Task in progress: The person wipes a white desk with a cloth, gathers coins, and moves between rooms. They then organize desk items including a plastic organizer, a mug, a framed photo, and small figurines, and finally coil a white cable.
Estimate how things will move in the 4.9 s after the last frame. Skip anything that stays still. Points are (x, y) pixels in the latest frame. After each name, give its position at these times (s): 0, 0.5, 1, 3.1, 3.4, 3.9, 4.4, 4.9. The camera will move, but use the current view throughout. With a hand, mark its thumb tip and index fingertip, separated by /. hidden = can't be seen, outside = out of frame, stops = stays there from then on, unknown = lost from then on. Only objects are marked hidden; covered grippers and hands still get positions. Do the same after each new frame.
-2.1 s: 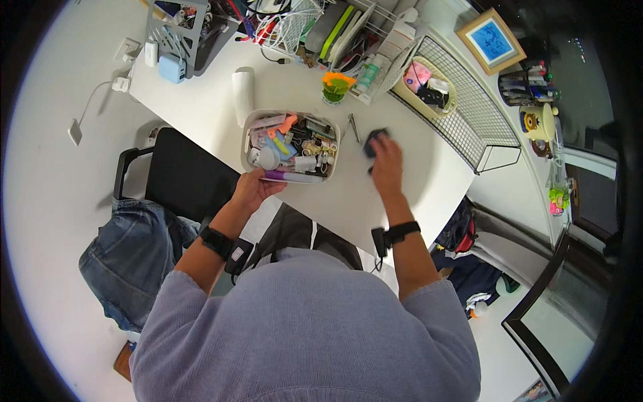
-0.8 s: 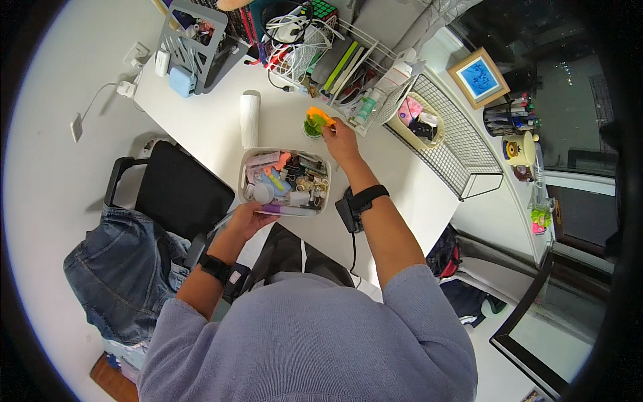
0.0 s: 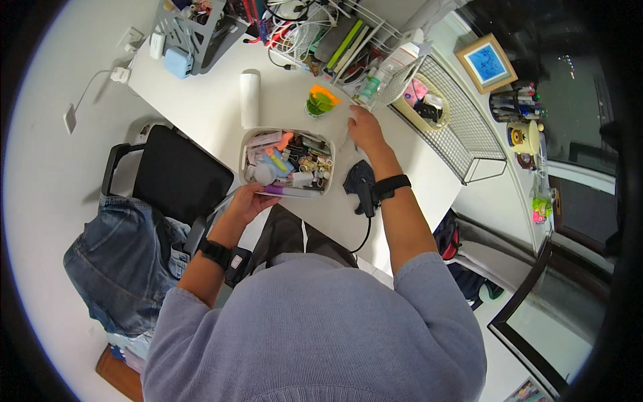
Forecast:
dark blue cloth: (357, 179) (357, 177) (329, 135) (397, 143) (336, 212) (385, 172) (390, 174) (394, 175)
white plastic bin of small items: (287, 163) (289, 148) (266, 165) (289, 145) (293, 140) (281, 144) stops
light blue case: (178, 62) (178, 62) (178, 62) (178, 62) (178, 62) (178, 62) (179, 62) (190, 83)
left hand: (261, 186)/(271, 183) (260, 172)/(269, 171) (236, 193)/(242, 185) (275, 177)/(287, 178) (267, 170)/(279, 174) (214, 127)/(217, 134) (198, 79)/(168, 56) (210, 108)/(196, 53)
right hand: (351, 118)/(351, 107) (362, 187)/(359, 170) (331, 152)/(328, 134) (397, 152)/(397, 142) (343, 224)/(329, 217) (388, 191)/(386, 180) (301, 134)/(294, 126) (207, 89)/(219, 77)

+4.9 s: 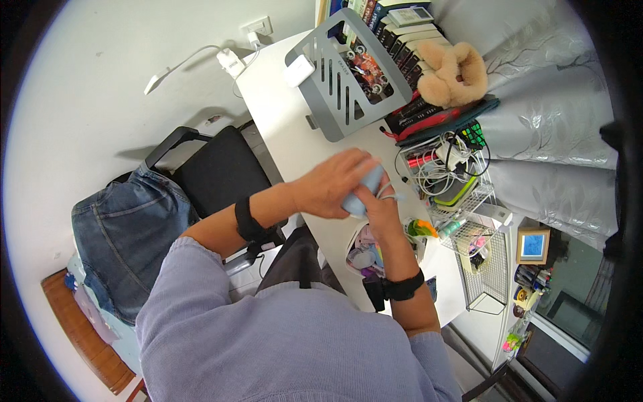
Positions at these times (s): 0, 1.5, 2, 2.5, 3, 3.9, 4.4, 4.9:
light blue case: (364, 191) (423, 247) (437, 272) (443, 273) (439, 271) (481, 286) (469, 257) (467, 257)
small white case: (298, 70) (404, 229) (420, 257) (428, 260) (420, 256) hidden hidden hidden
red acrylic Ferris wheel ornament: (367, 70) (367, 70) (365, 74) (361, 77) (397, 116) (443, 289) (460, 318) (467, 307)
left hand: (349, 203)/(373, 150) (389, 136)/(376, 110) (382, 104)/(370, 83) (376, 78)/(362, 62) (375, 139)/(378, 113) (407, 275)/(428, 267) (427, 304)/(437, 305) (438, 299)/(446, 296)
right hand: (359, 188)/(365, 171) (435, 248)/(435, 219) (444, 276)/(441, 249) (450, 278)/(447, 253) (444, 274)/(442, 247) (487, 284)/(482, 280) (478, 258)/(470, 255) (473, 266)/(471, 261)

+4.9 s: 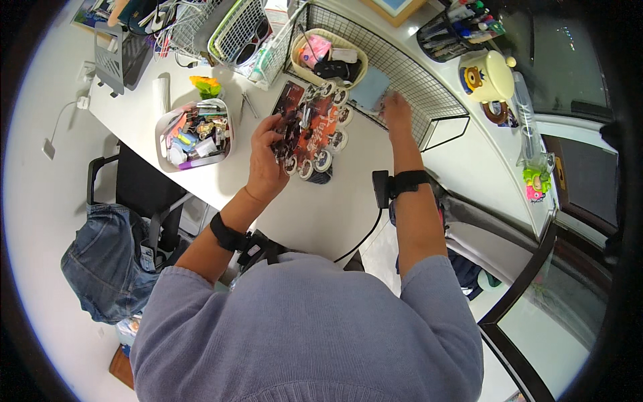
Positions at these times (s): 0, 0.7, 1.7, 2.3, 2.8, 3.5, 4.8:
red acrylic Ferris wheel ornament: (310, 127) (378, 150) (386, 128) (326, 162) (316, 164) (328, 159) (332, 166)
black mesh pen holder with markers: (455, 31) (455, 31) (455, 31) (455, 31) (455, 31) (458, 30) (423, 105)
left hand: (297, 149)/(280, 135) (350, 173)/(348, 159) (355, 147)/(360, 140) (316, 175)/(317, 168) (306, 176)/(308, 170) (317, 172)/(320, 164) (318, 176)/(322, 173)
right hand: (387, 95)/(388, 94) (369, 180)/(361, 162) (411, 140)/(407, 135) (489, 98)/(484, 99) (484, 97)/(476, 103) (441, 32)/(501, 20) (403, 119)/(449, 92)

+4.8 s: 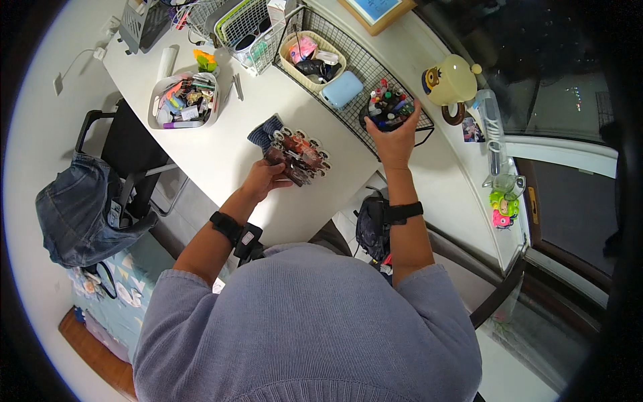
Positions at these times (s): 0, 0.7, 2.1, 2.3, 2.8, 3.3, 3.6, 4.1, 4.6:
red acrylic Ferris wheel ornament: (297, 157) (306, 156) (316, 138) (323, 135) (313, 146) stops
black mesh pen holder with markers: (388, 108) (371, 101) stops
wooden frame with blue picture: (376, 10) (376, 10) (376, 10) (376, 10) (391, 13) stops
clear plastic case with white cable: (492, 133) (492, 133) (492, 133) (492, 133) (492, 133) (492, 133) (488, 120) (432, 134) (278, 154)
left hand: (282, 163)/(288, 162) (290, 164)/(293, 161) (302, 145)/(302, 157) (305, 147)/(305, 160) (303, 150)/(303, 162) (306, 152)/(308, 162) (304, 156)/(306, 164) (338, 178)/(339, 179) (277, 152)/(281, 154)
right hand: (369, 120)/(417, 101) (355, 118)/(399, 97) (452, 76)/(461, 72) (413, 34)/(431, 25) (402, 22)/(420, 14) (484, 130)/(507, 122) (476, 148)/(503, 128) (427, 172)/(457, 136) (478, 124)/(504, 142)

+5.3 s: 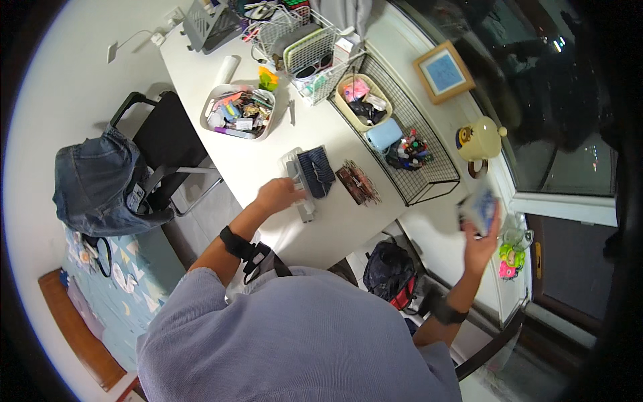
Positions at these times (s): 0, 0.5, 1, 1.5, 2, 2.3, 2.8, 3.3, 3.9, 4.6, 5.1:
blue and white printed packet: (480, 208) (330, 182) (375, 179) (355, 195) (367, 191) (427, 157) (416, 148) (375, 144) (368, 134) (194, 253) (187, 319)
dark purple patterned box: (466, 214) (383, 149) (280, 90) (286, 10) (382, 39) (398, 38) stops
left hand: (312, 199)/(297, 198) (346, 220)/(357, 193) (287, 104)/(280, 82) (292, 19)/(282, 2) (380, 48)/(374, 25) (401, 51)/(386, 27) (407, 125)/(411, 121) (362, 135)/(357, 144) (347, 137)/(349, 144) (208, 251)/(213, 259) (201, 312)/(205, 313)
right hand: (463, 221)/(493, 200) (352, 198)/(364, 165) (395, 184)/(404, 169) (380, 206)/(389, 193) (391, 212)/(399, 200) (443, 180)/(446, 175) (434, 173)/(439, 162) (398, 160)/(389, 159) (368, 163)/(368, 160) (221, 248)/(229, 250) (195, 302)/(201, 297)

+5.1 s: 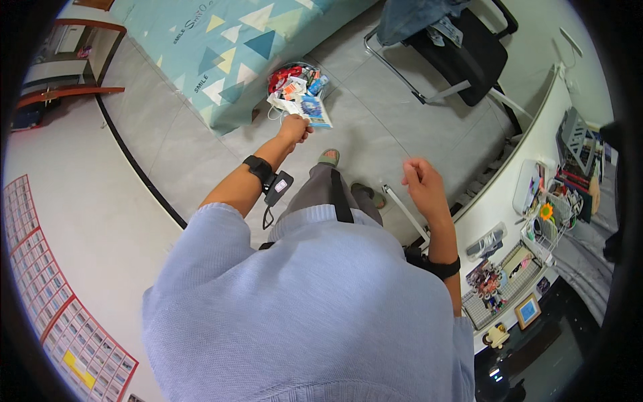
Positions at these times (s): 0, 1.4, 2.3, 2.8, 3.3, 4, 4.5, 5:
left hand: (310, 119)/(310, 124) (496, 210)/(486, 200) (537, 271)/(534, 268) (533, 287)/(545, 276) (531, 290)/(543, 287) (496, 293)/(504, 297) (488, 289)/(501, 292) (485, 285)/(493, 284)
right hand: (407, 167)/(405, 168) (488, 284)/(474, 284) (503, 301)/(499, 299) (485, 316)/(481, 315) (481, 336)/(477, 339) (477, 321)/(474, 323) (480, 309)/(477, 304) (435, 374)/(435, 367)

